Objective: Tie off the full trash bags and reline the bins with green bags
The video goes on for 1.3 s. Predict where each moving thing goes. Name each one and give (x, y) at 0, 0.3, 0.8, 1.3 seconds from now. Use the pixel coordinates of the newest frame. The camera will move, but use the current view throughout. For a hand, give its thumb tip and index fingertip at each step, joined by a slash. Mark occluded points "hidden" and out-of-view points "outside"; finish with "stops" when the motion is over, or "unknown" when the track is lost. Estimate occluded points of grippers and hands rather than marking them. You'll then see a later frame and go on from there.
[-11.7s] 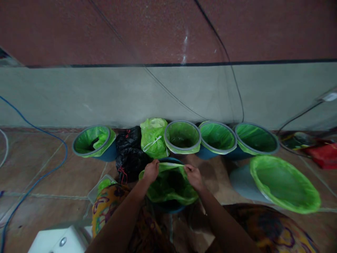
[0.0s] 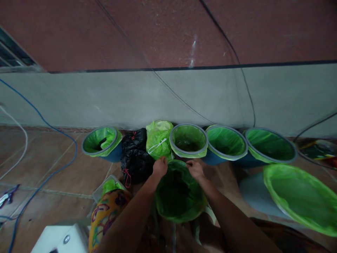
left hand: (165, 161)/(165, 160) (166, 165)/(168, 163) (163, 168)/(166, 162) (168, 163)/(171, 163)

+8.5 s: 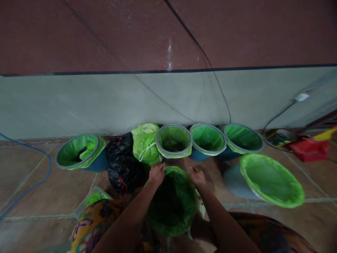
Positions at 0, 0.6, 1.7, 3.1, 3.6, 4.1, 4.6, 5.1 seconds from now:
left hand: (164, 168)/(166, 167) (158, 174)/(160, 173) (170, 172)/(174, 170) (148, 186)/(143, 184) (163, 168)/(164, 166) (156, 171)/(160, 172) (168, 166)/(170, 166) (160, 170)/(160, 166)
right hand: (191, 168)/(189, 171) (186, 181)/(187, 181) (181, 169)/(179, 172) (184, 169)/(186, 164) (181, 173)/(179, 173) (182, 178)/(180, 178) (176, 168)/(175, 166) (178, 175)/(181, 165)

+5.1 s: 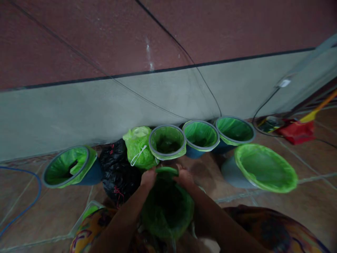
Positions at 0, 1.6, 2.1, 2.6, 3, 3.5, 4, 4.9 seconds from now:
green bin liner bag: (167, 204) (168, 199) (170, 201) (170, 201) (169, 201) (169, 202) (169, 203) (161, 199)
blue plastic bin: (167, 206) (168, 201) (170, 203) (170, 203) (169, 204) (169, 205) (169, 205) (161, 201)
left hand: (155, 174)/(155, 171) (152, 176)/(152, 174) (148, 185)/(143, 178) (163, 167)/(163, 170) (160, 174)/(161, 171) (163, 168)/(163, 162) (168, 170)/(169, 170) (140, 182)/(135, 176)
right hand: (174, 177)/(177, 166) (178, 179)/(182, 169) (182, 166)/(181, 165) (183, 175)/(181, 176) (184, 181)/(181, 182) (181, 171)/(178, 169) unknown

